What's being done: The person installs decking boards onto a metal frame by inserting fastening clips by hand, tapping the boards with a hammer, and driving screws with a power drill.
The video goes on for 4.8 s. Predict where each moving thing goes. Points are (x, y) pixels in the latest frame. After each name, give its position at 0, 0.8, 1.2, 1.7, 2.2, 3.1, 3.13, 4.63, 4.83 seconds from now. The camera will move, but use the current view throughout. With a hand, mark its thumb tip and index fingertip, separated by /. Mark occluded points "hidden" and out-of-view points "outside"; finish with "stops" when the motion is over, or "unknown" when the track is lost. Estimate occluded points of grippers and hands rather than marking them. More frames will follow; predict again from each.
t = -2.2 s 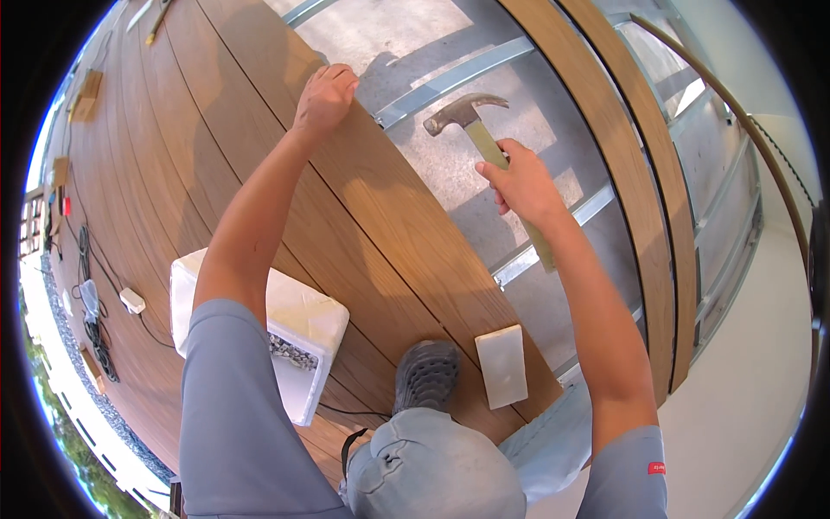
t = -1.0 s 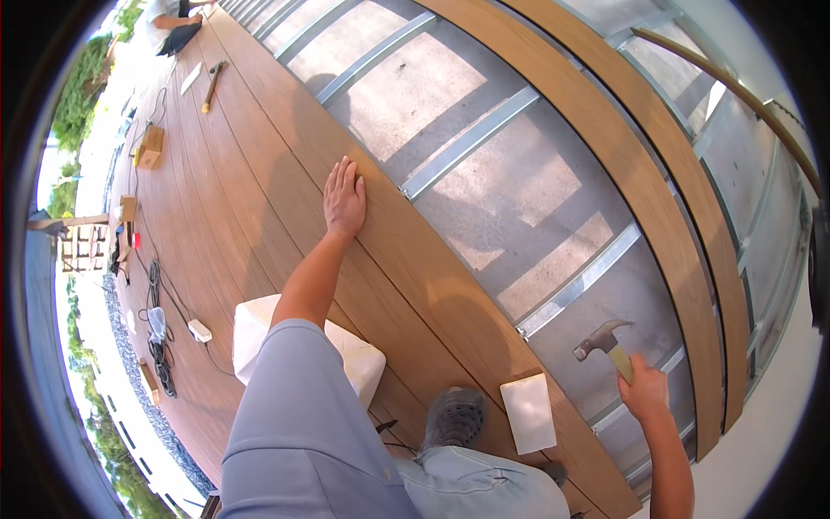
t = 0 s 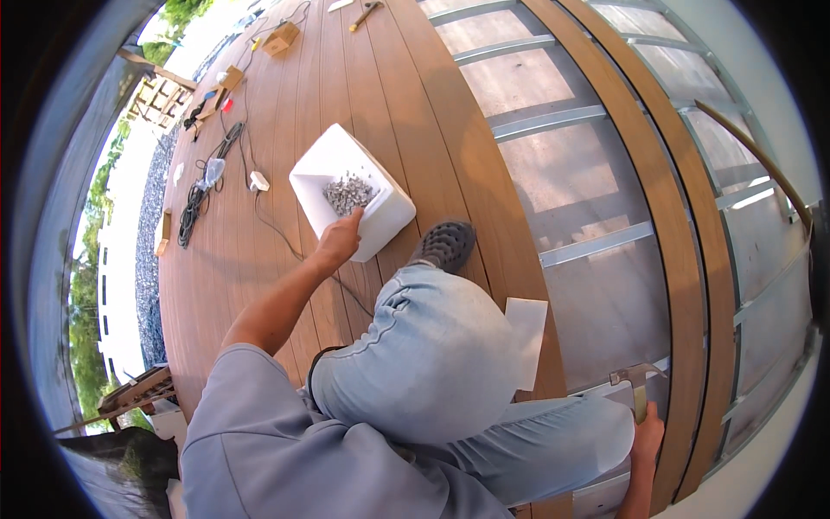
claw hammer: (641, 400) (642, 239) (570, 210) (545, 190) (502, 180) (512, 178) (510, 178) (482, 68) (493, 71)
white foam box of clips: (350, 195) (341, 108) stops
small metal decking clip: hidden hidden (340, 108) (355, 50) (465, 55) (456, 62) stops
left hand: (355, 237)/(358, 216) (350, 118)/(350, 111) (346, 117)/(346, 116) (349, 56)/(353, 58) (465, 59)/(465, 62) (461, 67)/(458, 64) (460, 67)/(458, 64) (432, 63)/(435, 58) (436, 67)/(439, 61)
right hand: (629, 414)/(642, 409) (640, 256)/(650, 245) (564, 223)/(576, 212) (536, 197)/(553, 193) (485, 179)/(504, 187) (495, 176)/(510, 186) (495, 176)/(509, 186) (480, 68)/(482, 74) (486, 73)/(492, 78)

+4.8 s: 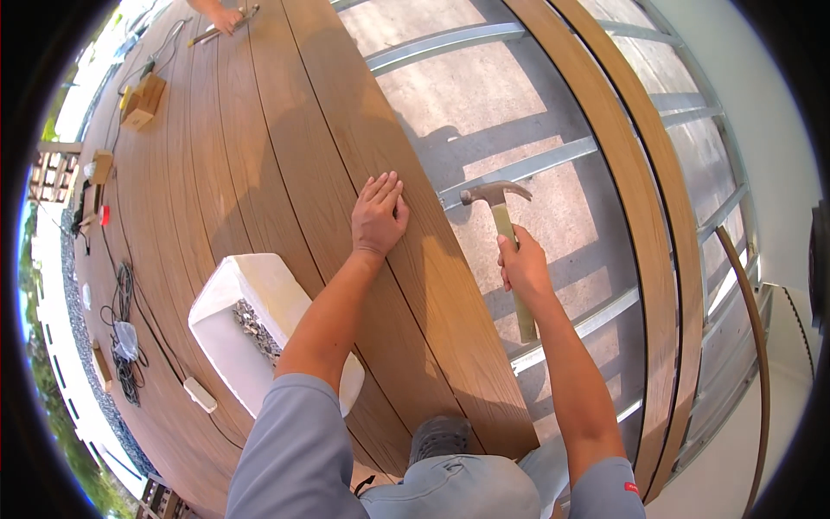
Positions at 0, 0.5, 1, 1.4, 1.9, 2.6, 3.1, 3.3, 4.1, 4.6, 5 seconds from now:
claw hammer: (504, 228) (471, 374) (486, 363) (482, 365) (486, 365) (479, 369) (478, 368) (483, 371) (665, 217) (440, 140) (444, 133)
white foam box of clips: (263, 331) (263, 331) (263, 331) (263, 331) (263, 331) (263, 331) (233, 333) (192, 296) (174, 269) stops
small metal decking clip: hidden hidden hidden hidden hidden (330, 357) (343, 346) (261, 288) (290, 284) (287, 287) (303, 131)
left hand: (395, 196)/(399, 180) (397, 189)/(396, 174) (355, 255)/(357, 243) (266, 316)/(265, 303) (271, 321)/(265, 313) (325, 365)/(318, 360) (337, 353)/(335, 347) (274, 297)/(269, 293) (295, 288)/(287, 286) (290, 293)/(285, 290) (299, 140)/(300, 147)
right hand: (497, 241)/(500, 237) (463, 387)/(476, 375) (474, 377)/(487, 367) (475, 379)/(485, 367) (476, 379)/(486, 368) (473, 381)/(484, 372) (472, 380)/(484, 371) (477, 382)/(490, 370) (659, 250)/(664, 235) (430, 157)/(440, 159) (431, 144)/(439, 148)

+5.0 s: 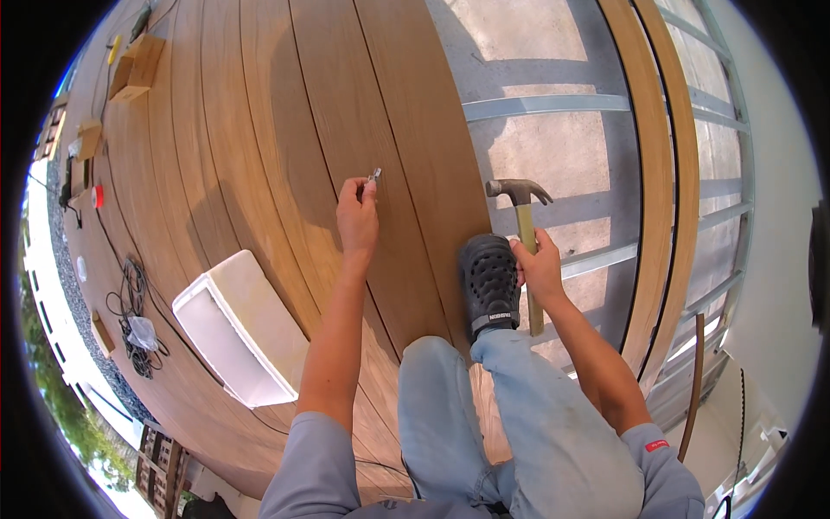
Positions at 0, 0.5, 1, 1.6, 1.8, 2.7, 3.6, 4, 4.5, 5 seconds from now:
claw hammer: (525, 230) (531, 245) (527, 237) (539, 242) (542, 242) (499, 143) (491, 149) (428, 95) (404, 82) (392, 89)
small metal decking clip: (375, 175) (362, 175) (415, 151) (476, 105) (477, 110) (462, 113) stops
small metal decking clip: hidden (359, 169) (355, 168) (355, 173) (355, 173) hidden (350, 164) (360, 73) (385, 8) outside
left hand: (368, 184)/(367, 186) (363, 186)/(359, 178) (411, 160)/(407, 156) (474, 114)/(474, 98) (474, 123)/(472, 104) (406, 169)/(397, 148) (362, 174)/(359, 167) (361, 87)/(352, 70) (383, 25)/(374, 5) outside
right hand: (512, 242)/(515, 239) (518, 256)/(522, 254) (517, 246)/(521, 244) (529, 252)/(533, 250) (532, 251)/(535, 250) (500, 150)/(503, 147) (491, 160)/(495, 156) (431, 113)/(445, 106) (404, 94)/(421, 90) (398, 101)/(414, 96)

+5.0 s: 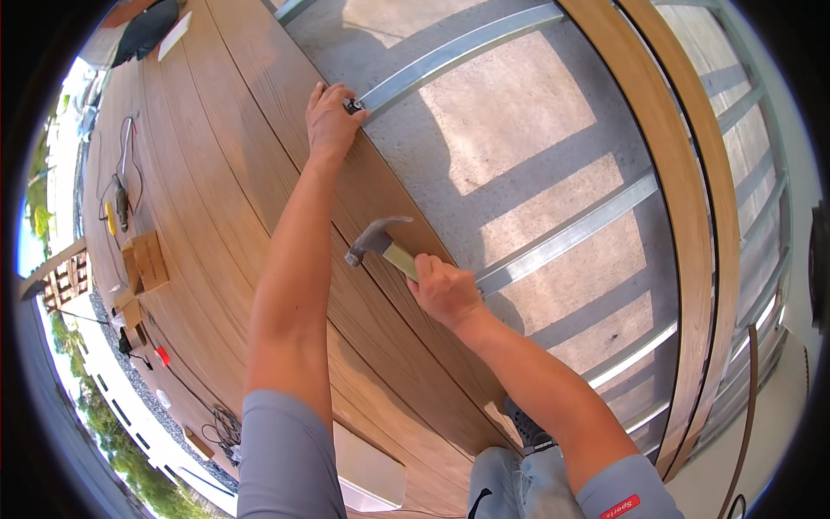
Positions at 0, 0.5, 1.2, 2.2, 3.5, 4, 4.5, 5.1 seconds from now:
claw hammer: (402, 261) (404, 262) (426, 121) (412, 127) (424, 318) stops
left hand: (364, 112)/(355, 93) (351, 145)/(330, 119) (351, 229)/(347, 200) (349, 230)/(348, 202) (440, 422)/(430, 409) (415, 416)/(409, 403) (445, 407)/(440, 392) (459, 404)/(452, 395)
right hand: (413, 277)/(427, 271) (413, 278)/(425, 276) (419, 139)/(428, 137) (401, 145)/(414, 144) (525, 333)/(538, 325) (665, 467)/(664, 462) outside (551, 496)/(548, 495)

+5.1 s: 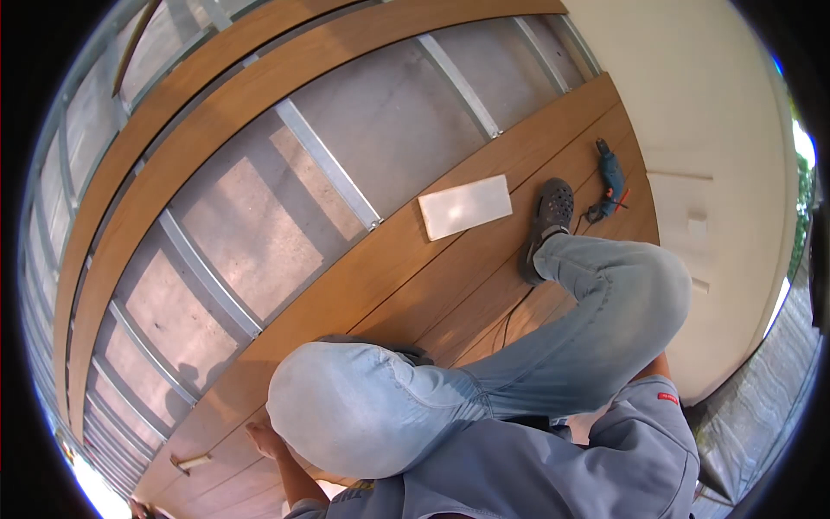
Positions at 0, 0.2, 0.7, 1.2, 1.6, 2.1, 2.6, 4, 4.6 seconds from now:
white foam box of clips: (331, 489) (331, 489) (319, 507) (294, 465) (299, 438) stops
left hand: (255, 427)/(253, 428) (289, 433)/(282, 433) (332, 490)/(333, 499) (303, 420)/(315, 423) (274, 431)/(269, 430) (267, 413)/(259, 412) (268, 420)/(262, 417) (241, 465)/(243, 454) (414, 31)/(411, 34)
right hand: (505, 228)/(507, 229) (520, 223)/(521, 224) (551, 104)/(549, 109) (453, 79)/(449, 72) (486, 98)/(486, 95) (475, 100)/(477, 97) (499, 110)/(499, 107) (589, 164)/(591, 168) (602, 200)/(605, 209)

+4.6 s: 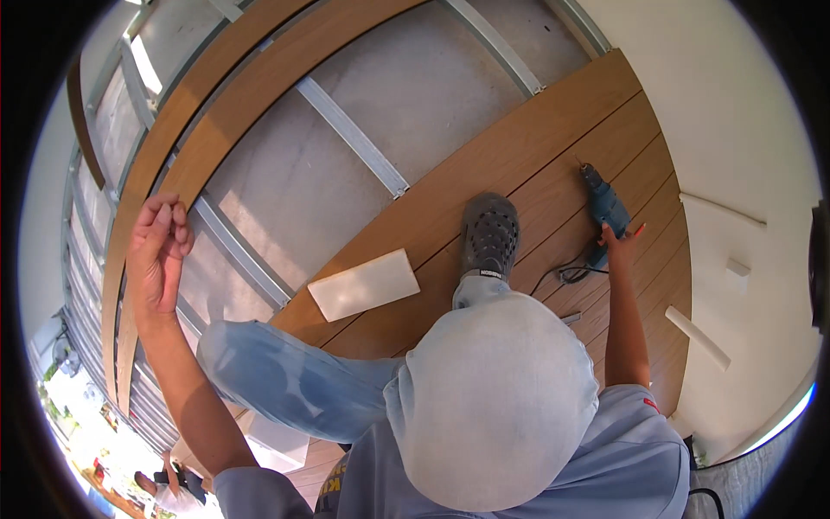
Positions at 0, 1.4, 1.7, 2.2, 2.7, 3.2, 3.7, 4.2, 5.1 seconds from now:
blue corded power drill: (606, 210) (605, 183) (604, 187) (614, 147) (607, 111) (600, 97) stops
small metal screw: hidden (511, 108) (514, 118) (531, 105) (538, 88) (534, 80) stops
left hand: (163, 213)/(175, 200) (495, 92)/(510, 108) (503, 100)/(509, 118) (523, 101)/(528, 122) (475, 134)/(468, 147) (468, 133)/(463, 149) (474, 145)/(471, 156) (475, 150)/(471, 159) unknown
right hand: (604, 224)/(611, 232) (614, 218)/(617, 199) (618, 220)/(623, 200) (633, 183)/(633, 143) (626, 131)/(626, 108) (627, 115)/(612, 78) (624, 112)/(607, 80) (615, 106)/(601, 72) (619, 108)/(601, 69)

